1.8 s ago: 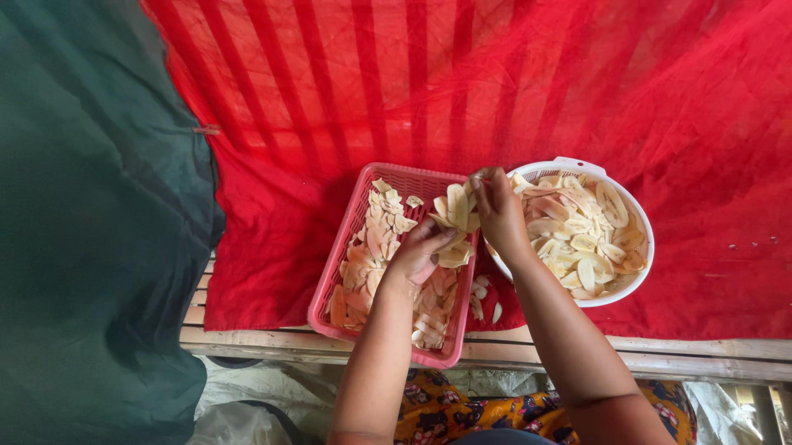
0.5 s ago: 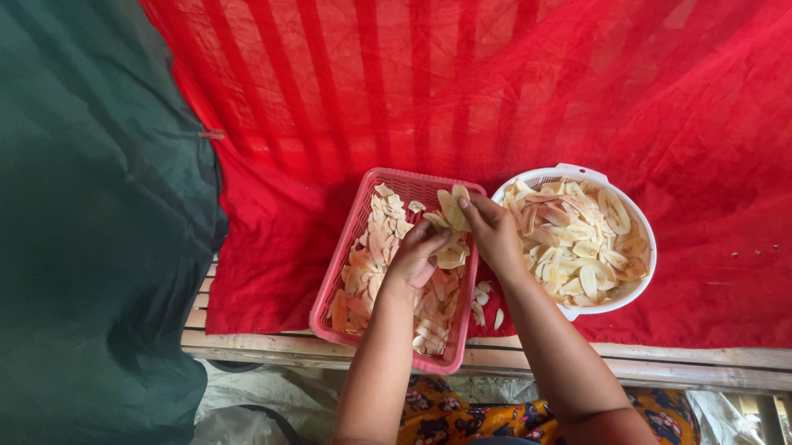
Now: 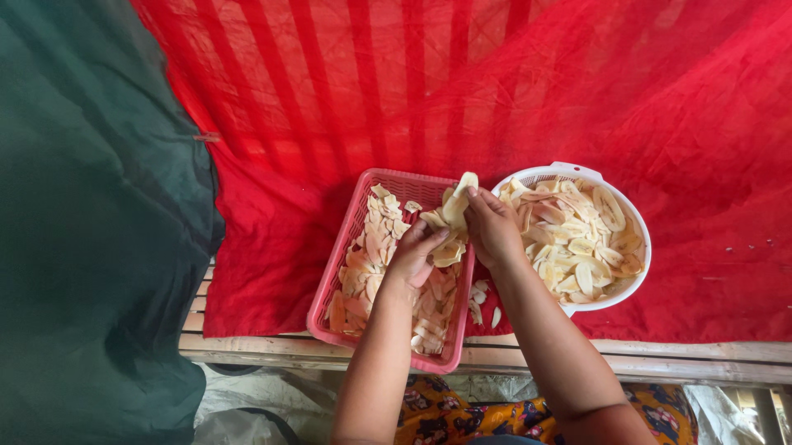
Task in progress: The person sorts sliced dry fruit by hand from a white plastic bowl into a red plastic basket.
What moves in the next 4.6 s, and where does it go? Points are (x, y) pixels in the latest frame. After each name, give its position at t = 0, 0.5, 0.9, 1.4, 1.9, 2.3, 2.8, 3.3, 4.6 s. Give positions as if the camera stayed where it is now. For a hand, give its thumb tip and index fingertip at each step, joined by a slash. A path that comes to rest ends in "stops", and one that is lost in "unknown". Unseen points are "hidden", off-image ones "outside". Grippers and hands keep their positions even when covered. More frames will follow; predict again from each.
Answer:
handful of pale fruit slices: (448, 230) (442, 237) (450, 241) (440, 239) (436, 237) (435, 234) (441, 225) (443, 232) (465, 246)
oval pale fruit slice: hidden hidden (469, 221) (495, 268) (495, 268) hidden hidden hidden hidden
left hand: (445, 231)/(447, 216) (442, 234)/(443, 219) (449, 240)/(449, 224) (440, 233)/(441, 219) (435, 228)/(439, 225) (419, 222)/(433, 217) (426, 236)/(427, 204) (428, 227)/(434, 206) (457, 253)/(466, 221)
right hand: (475, 189)/(458, 191) (541, 204)/(555, 169) (476, 218)/(469, 207) (500, 201)/(497, 190) (525, 208)/(520, 196) (491, 326)/(474, 305) (496, 324)/(486, 309) (570, 235)/(567, 221) (510, 218)/(504, 204)

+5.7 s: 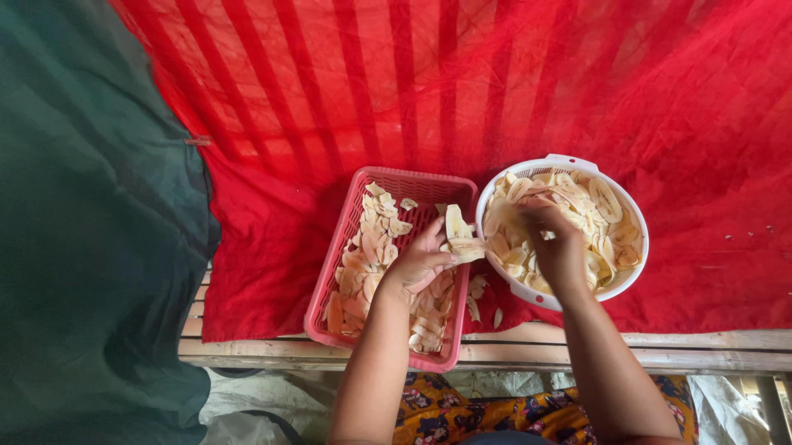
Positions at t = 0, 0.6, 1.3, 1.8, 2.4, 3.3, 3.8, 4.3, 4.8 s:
handful of pale fruit slices: (460, 237) (464, 240) (445, 225) (454, 228) (456, 222) (454, 232) (471, 246) (455, 236) (459, 242)
left hand: (454, 259)/(457, 212) (460, 258)/(457, 214) (452, 234)/(442, 209) (453, 239)/(446, 208) (443, 237)/(448, 206) (450, 235)/(450, 225) (466, 246)/(467, 241) (452, 233)/(451, 230) (457, 241)/(457, 239)
right hand: (524, 223)/(521, 210) (481, 255)/(472, 240) (463, 254)/(462, 235) (487, 236)/(487, 219) (599, 206)/(600, 194) (536, 206)/(528, 197) (469, 239)/(476, 226) (523, 211)/(520, 206) (473, 248)/(474, 231)

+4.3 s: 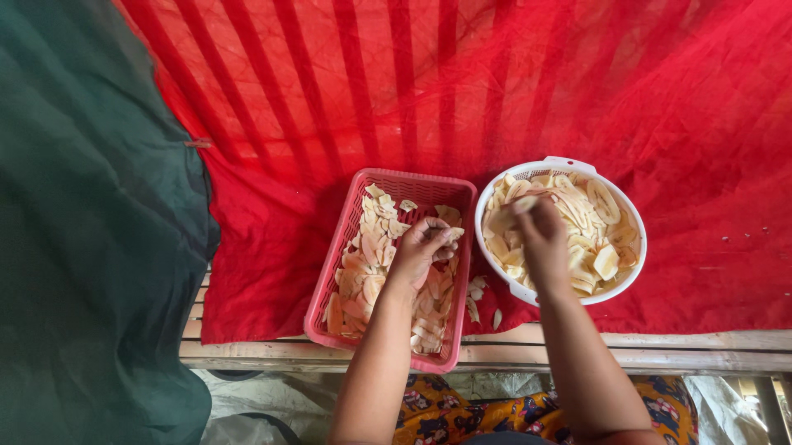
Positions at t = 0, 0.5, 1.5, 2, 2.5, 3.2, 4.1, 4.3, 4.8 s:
handful of pale fruit slices: hidden hidden hidden hidden hidden hidden (355, 269) (363, 246) (425, 227)
left hand: (448, 232)/(447, 228) (453, 239)/(453, 237) (455, 236)/(452, 220) (374, 215)/(372, 204) (398, 212)/(382, 194) (364, 248)/(360, 241) (351, 282)/(365, 255) (354, 257)/(360, 234) (419, 230)/(411, 205)
right hand: (517, 208)/(514, 204) (469, 246)/(469, 229) (499, 227)/(498, 216) (516, 228)/(512, 217) (498, 244)/(494, 234) (499, 245)/(492, 236) (497, 246)/(491, 236) (498, 247)/(491, 237) (440, 225)/(432, 206)

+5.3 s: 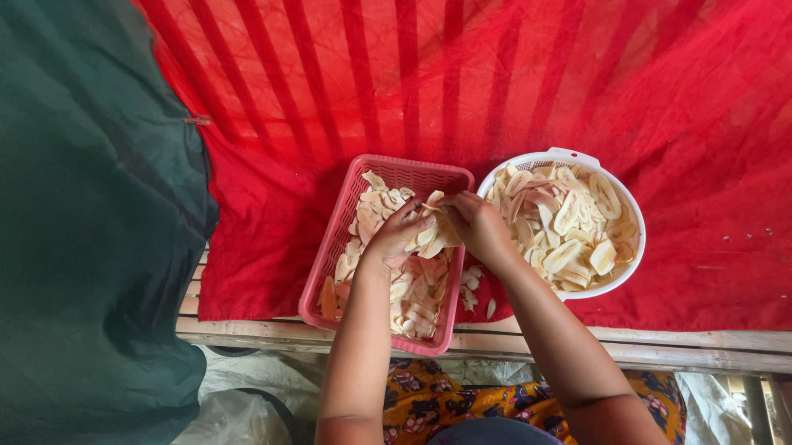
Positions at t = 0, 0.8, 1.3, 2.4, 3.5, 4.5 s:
left hand: (431, 220)/(430, 200) (435, 218)/(440, 206) (427, 207)/(432, 201) (430, 223)/(433, 196) (442, 237)/(446, 208) (439, 232)/(442, 200)
right hand: (446, 211)/(441, 202) (445, 219)/(440, 202) (452, 205)/(454, 198) (468, 211)/(467, 188) (472, 205)/(478, 183) (472, 215)/(474, 195)

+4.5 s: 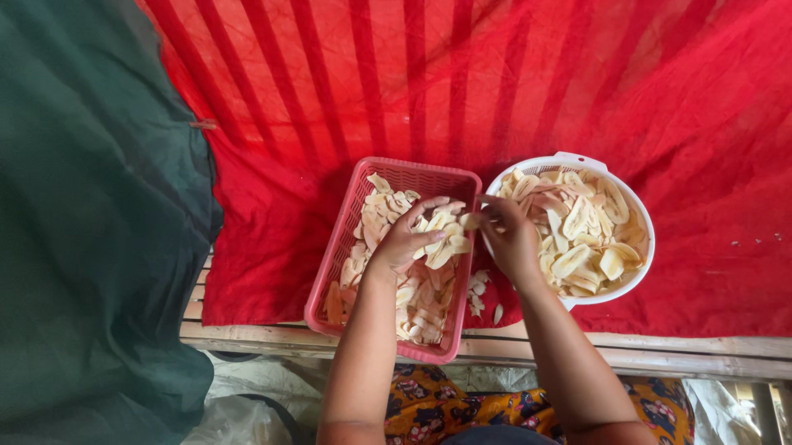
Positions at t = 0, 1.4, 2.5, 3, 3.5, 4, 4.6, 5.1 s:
handful of pale fruit slices: (444, 234) (438, 220) (437, 223) (425, 214) (439, 218) (432, 214) (432, 216) (439, 223)
left hand: (444, 236)/(447, 203) (416, 214)/(424, 191) (437, 224)/(430, 191) (427, 214)/(417, 187) (434, 219)/(423, 190) (415, 207)/(417, 185) (418, 207)/(428, 188) (417, 209)/(425, 191)
right hand: (478, 219)/(479, 198) (471, 229)/(468, 215) (463, 221)/(459, 209) (448, 231)/(438, 223) (474, 206)/(466, 203) (569, 200)/(574, 173) (441, 225)/(435, 217) (546, 191)/(543, 177)

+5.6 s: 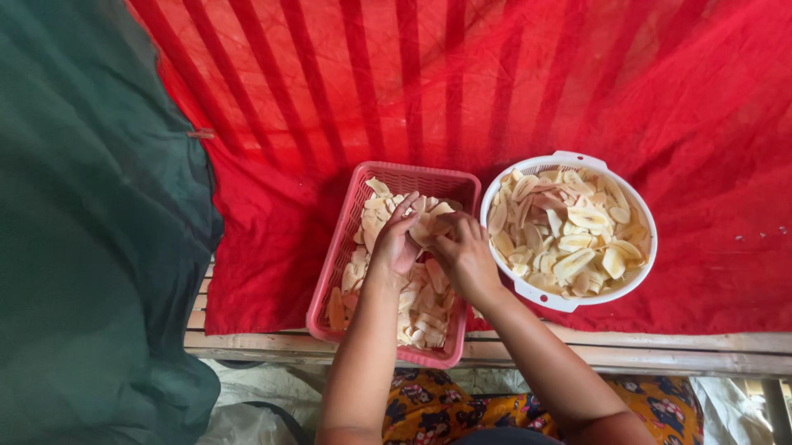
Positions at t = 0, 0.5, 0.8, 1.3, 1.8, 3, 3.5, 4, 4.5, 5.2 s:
handful of pale fruit slices: (429, 222) (430, 217) (436, 218) (438, 221) (434, 222) (446, 224) (444, 223) (441, 224) (449, 229) (441, 225)
left hand: (415, 213)/(418, 192) (406, 210)/(411, 187) (408, 214)/(416, 188) (414, 212)/(425, 189) (419, 211)/(430, 190) (439, 227)/(433, 195) (441, 229)/(433, 193) (437, 224)/(430, 197) (442, 227)/(439, 198) (422, 216)/(437, 196)
right hand: (433, 253)/(427, 236) (568, 212)/(569, 208) (626, 207)/(627, 201) (457, 236)/(459, 222) (443, 220)/(442, 211) (462, 219)/(460, 215) (552, 205)/(556, 180) (490, 226)/(485, 219) (477, 233)/(483, 213) (442, 244)/(444, 229)

